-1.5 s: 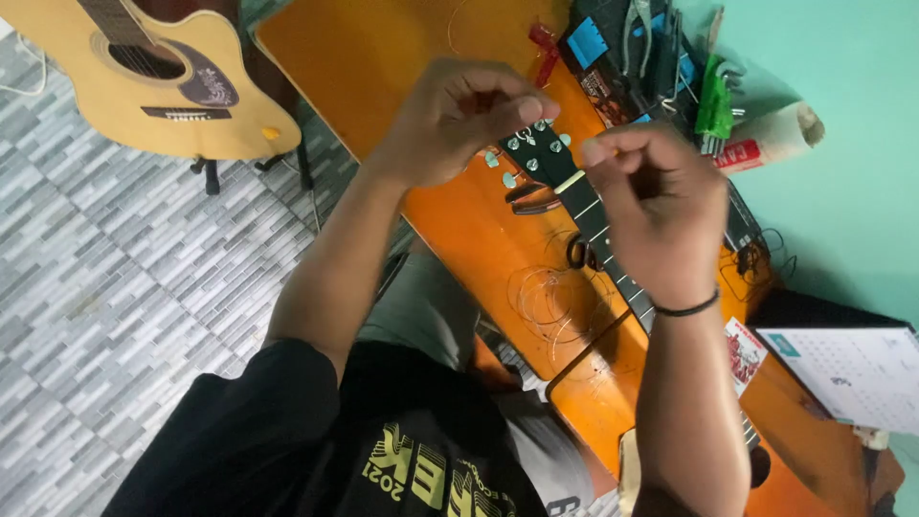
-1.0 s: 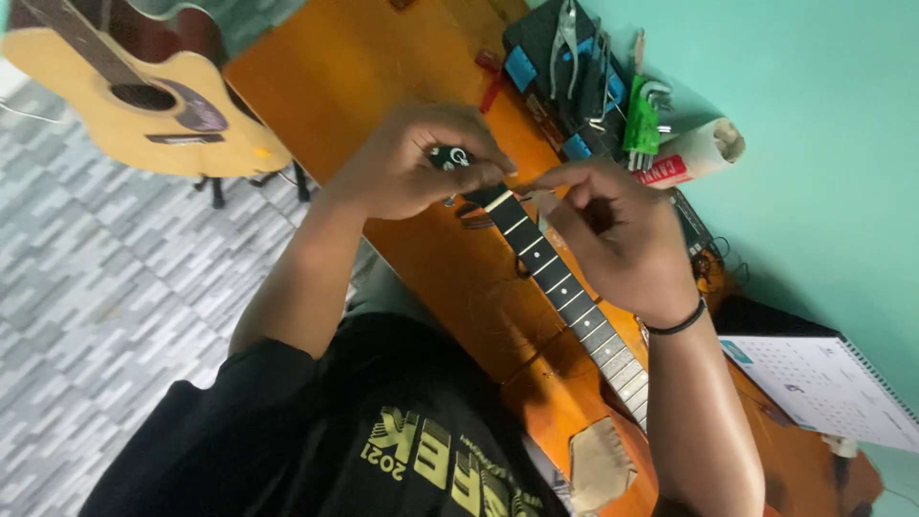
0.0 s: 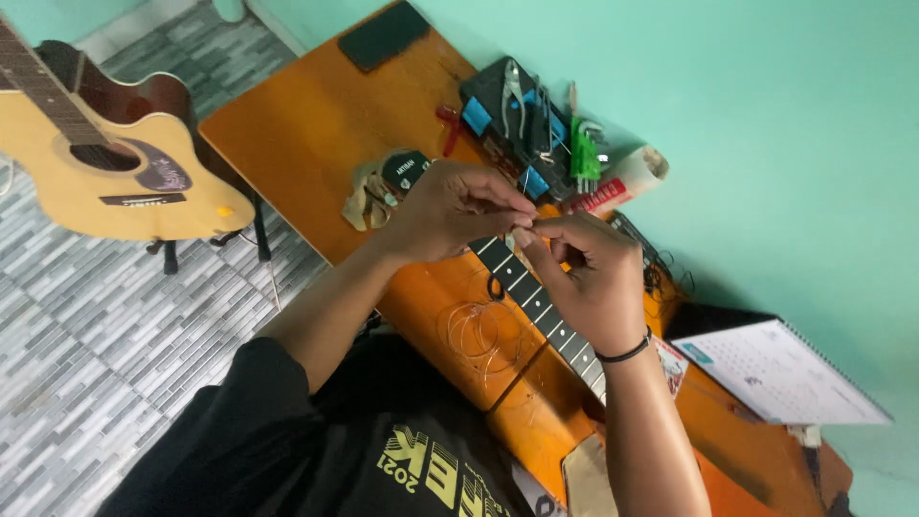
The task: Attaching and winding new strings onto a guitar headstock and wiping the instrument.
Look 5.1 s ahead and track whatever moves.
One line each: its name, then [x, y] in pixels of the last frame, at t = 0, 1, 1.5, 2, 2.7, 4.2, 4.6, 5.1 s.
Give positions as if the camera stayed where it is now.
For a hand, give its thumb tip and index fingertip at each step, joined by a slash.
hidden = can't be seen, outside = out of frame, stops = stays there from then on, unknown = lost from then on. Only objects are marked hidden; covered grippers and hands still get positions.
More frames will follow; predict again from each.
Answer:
thin metal guitar string: [526, 225] [470, 193] [434, 191] [421, 203] [420, 180] [423, 185] [439, 171] [429, 158]
left hand: [522, 220]/[535, 204] [467, 206]/[467, 193] [424, 205]/[424, 199] [409, 193]/[419, 198] [411, 160]/[400, 168] [413, 158]/[404, 172] [427, 158]/[416, 172] [424, 162]/[421, 166]
right hand: [524, 229]/[530, 232] [471, 165]/[466, 173] [439, 176]/[435, 189] [426, 211]/[422, 223] [437, 205]/[442, 207] [436, 213]/[439, 212] [452, 175]/[457, 173] [437, 159]/[439, 154]

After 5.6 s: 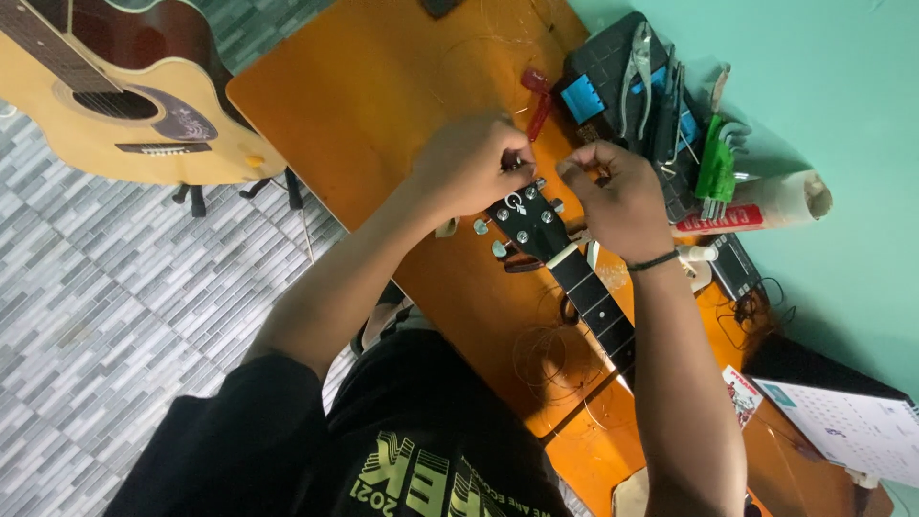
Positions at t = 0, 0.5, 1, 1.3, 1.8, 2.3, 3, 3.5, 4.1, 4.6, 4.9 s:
thin metal guitar string: [546, 167] [543, 182] [539, 192] [542, 155] [528, 158] [534, 160] [556, 143] [550, 234] stops
left hand: [538, 174]/[527, 166] [546, 135]/[541, 147] [562, 97]/[555, 108] [570, 100]/[563, 110] [526, 154]/[522, 145] [507, 185]/[501, 180] [533, 163]/[520, 159] [535, 158]/[522, 160] [536, 155]/[526, 159] [542, 153]/[527, 162] [539, 148]/[530, 152]
right hand: [566, 163]/[564, 166] [547, 236]/[552, 236] [561, 259]/[565, 250] [550, 168]/[553, 181] [530, 160]/[542, 176] [549, 139]/[557, 147] [587, 118]/[589, 127] [584, 294]/[603, 285] [595, 286]/[606, 286] [605, 300]/[616, 296] [608, 291]/[616, 289]

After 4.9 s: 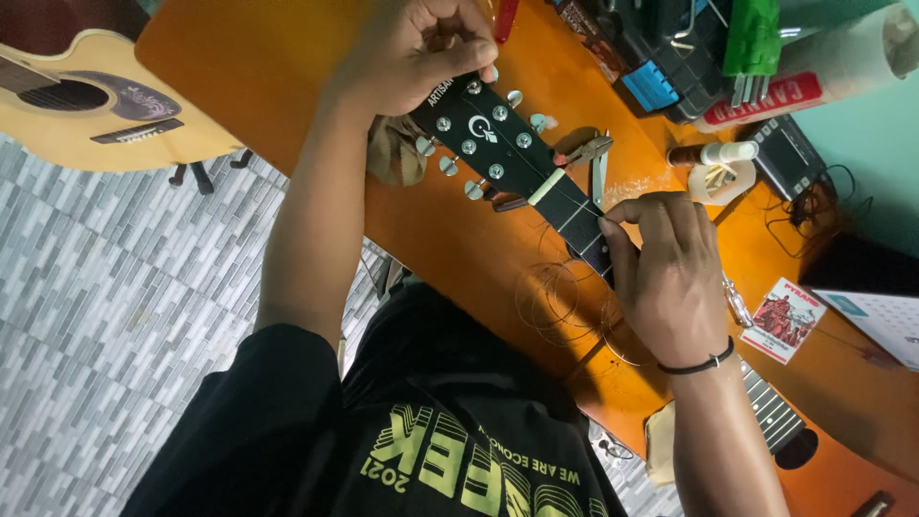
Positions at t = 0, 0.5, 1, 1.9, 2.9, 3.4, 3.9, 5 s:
thin metal guitar string: [534, 165] [506, 117] [485, 73] [494, 72] [552, 189] [720, 355] [861, 493] [851, 475]
left hand: [493, 54]/[489, 62] [493, 44]/[497, 47] [465, 99]/[476, 49] [474, 88]/[481, 79] [464, 86]/[511, 9] [690, 338]/[713, 334] [778, 422]/[773, 414] [796, 429]/[786, 420]
right hand: [609, 223]/[619, 220] [548, 116]/[558, 108] [494, 72]/[495, 76] [508, 53]/[521, 78] [658, 313]/[679, 304] [708, 355]/[723, 351] outside outside

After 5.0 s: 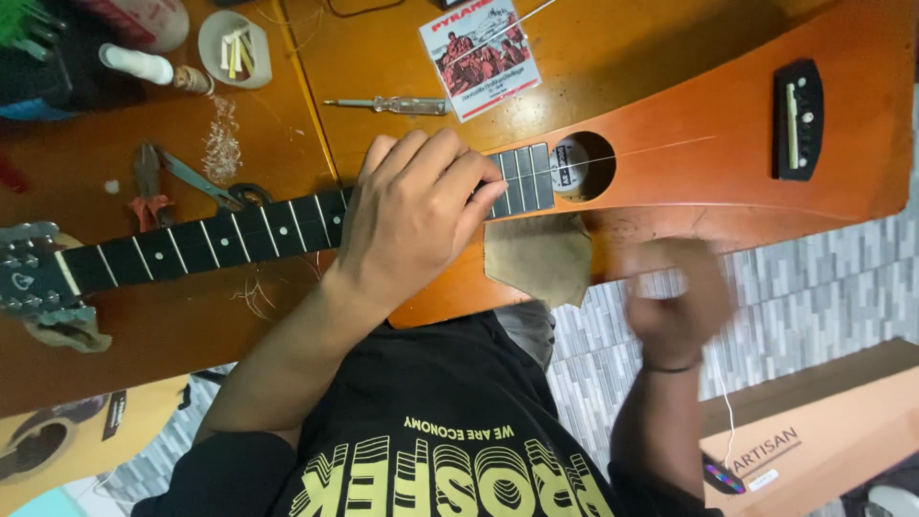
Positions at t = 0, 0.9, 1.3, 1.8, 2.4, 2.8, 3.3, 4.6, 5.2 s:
thin metal guitar string: [603, 155] [628, 149] [619, 157] [497, 179] [97, 257] [22, 286] [14, 267] outside outside
beige wiping cloth: [538, 257] [795, 117] [795, 125] [554, 237] [483, 258] stops
left hand: [505, 179]/[483, 184] [528, 218]/[521, 161] [532, 222]/[519, 165] [420, 196]/[414, 190] [171, 289]/[175, 275] outside outside outside outside
right hand: [633, 266]/[659, 247] [835, 126]/[836, 102] [810, 118]/[813, 117] [580, 265]/[570, 252] [273, 224]/[280, 214] [162, 261]/[155, 248] [38, 304]/[32, 290] [18, 182]/[72, 180] [40, 198]/[29, 204]

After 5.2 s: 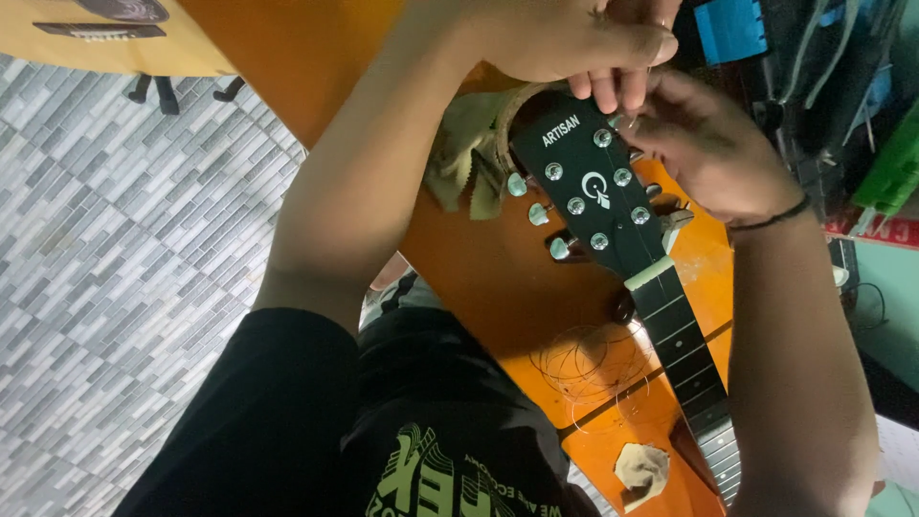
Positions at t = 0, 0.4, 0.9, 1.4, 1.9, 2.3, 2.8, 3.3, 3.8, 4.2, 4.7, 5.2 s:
slim orange travel guitar with black headstock: [701, 395] [701, 395] [701, 395] [701, 395] [701, 395] [701, 395] [701, 395] [701, 395] [701, 395] [701, 395] [731, 434] [734, 442]
thin metal guitar string: [635, 115] [633, 115] [633, 112] [627, 104] [614, 97] [601, 97] [598, 104] [601, 108] [612, 99] [617, 81] [630, 124] [630, 141]
left hand: [677, 39]/[642, 68] [670, 36]/[639, 74] [665, 39]/[629, 82] [658, 44]/[632, 48] [605, 52]/[580, 55] [597, 59]/[576, 62] [588, 67]/[576, 63] [591, 68]/[573, 60] [605, 61]/[587, 69] [609, 46]/[585, 53] [632, 98]/[612, 98] [627, 113]/[607, 115]
right hand: [627, 129]/[605, 102] [608, 116]/[585, 109] [610, 113]/[585, 111] [616, 98]/[613, 149] [622, 96]/[605, 139] [615, 98]/[594, 134] [629, 137]/[595, 132] [616, 127]/[604, 147] [620, 124]/[606, 152] [641, 119]/[590, 127] [638, 128]/[605, 154] [627, 108]/[634, 191]

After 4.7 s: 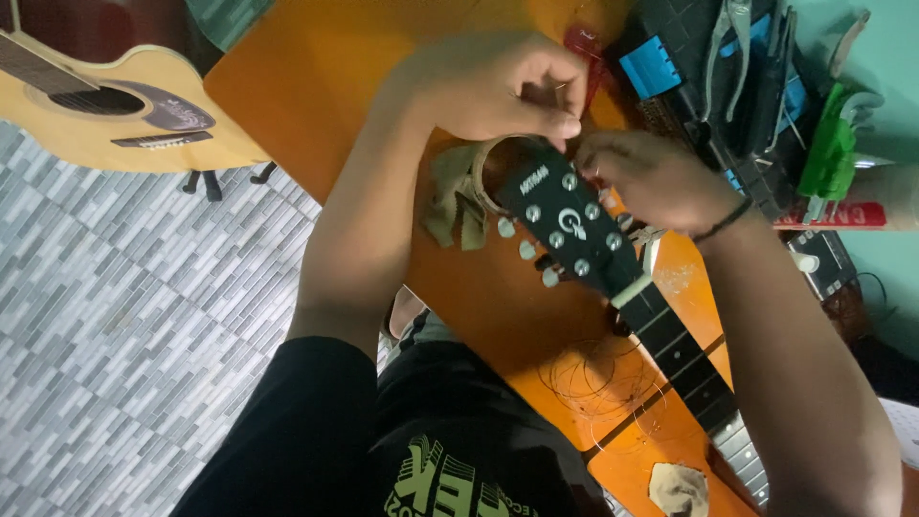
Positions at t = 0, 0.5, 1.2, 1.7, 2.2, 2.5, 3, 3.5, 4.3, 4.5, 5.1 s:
left hand: [575, 131]/[558, 132] [575, 143]/[559, 146] [563, 138]/[554, 137] [562, 131]/[546, 133] [560, 128]/[551, 126] [558, 128]/[552, 127] [557, 129]/[547, 124] [553, 129]/[549, 125] [566, 121]/[554, 115] stops
right hand: [596, 155]/[575, 180] [587, 140]/[608, 208] [592, 187]/[577, 195] [591, 179]/[580, 191] [586, 165]/[575, 197] [590, 173]/[582, 192] [585, 168]/[593, 203] [596, 173]/[601, 205] [592, 197]/[588, 186] [596, 190]/[597, 203] [596, 186]/[599, 197]

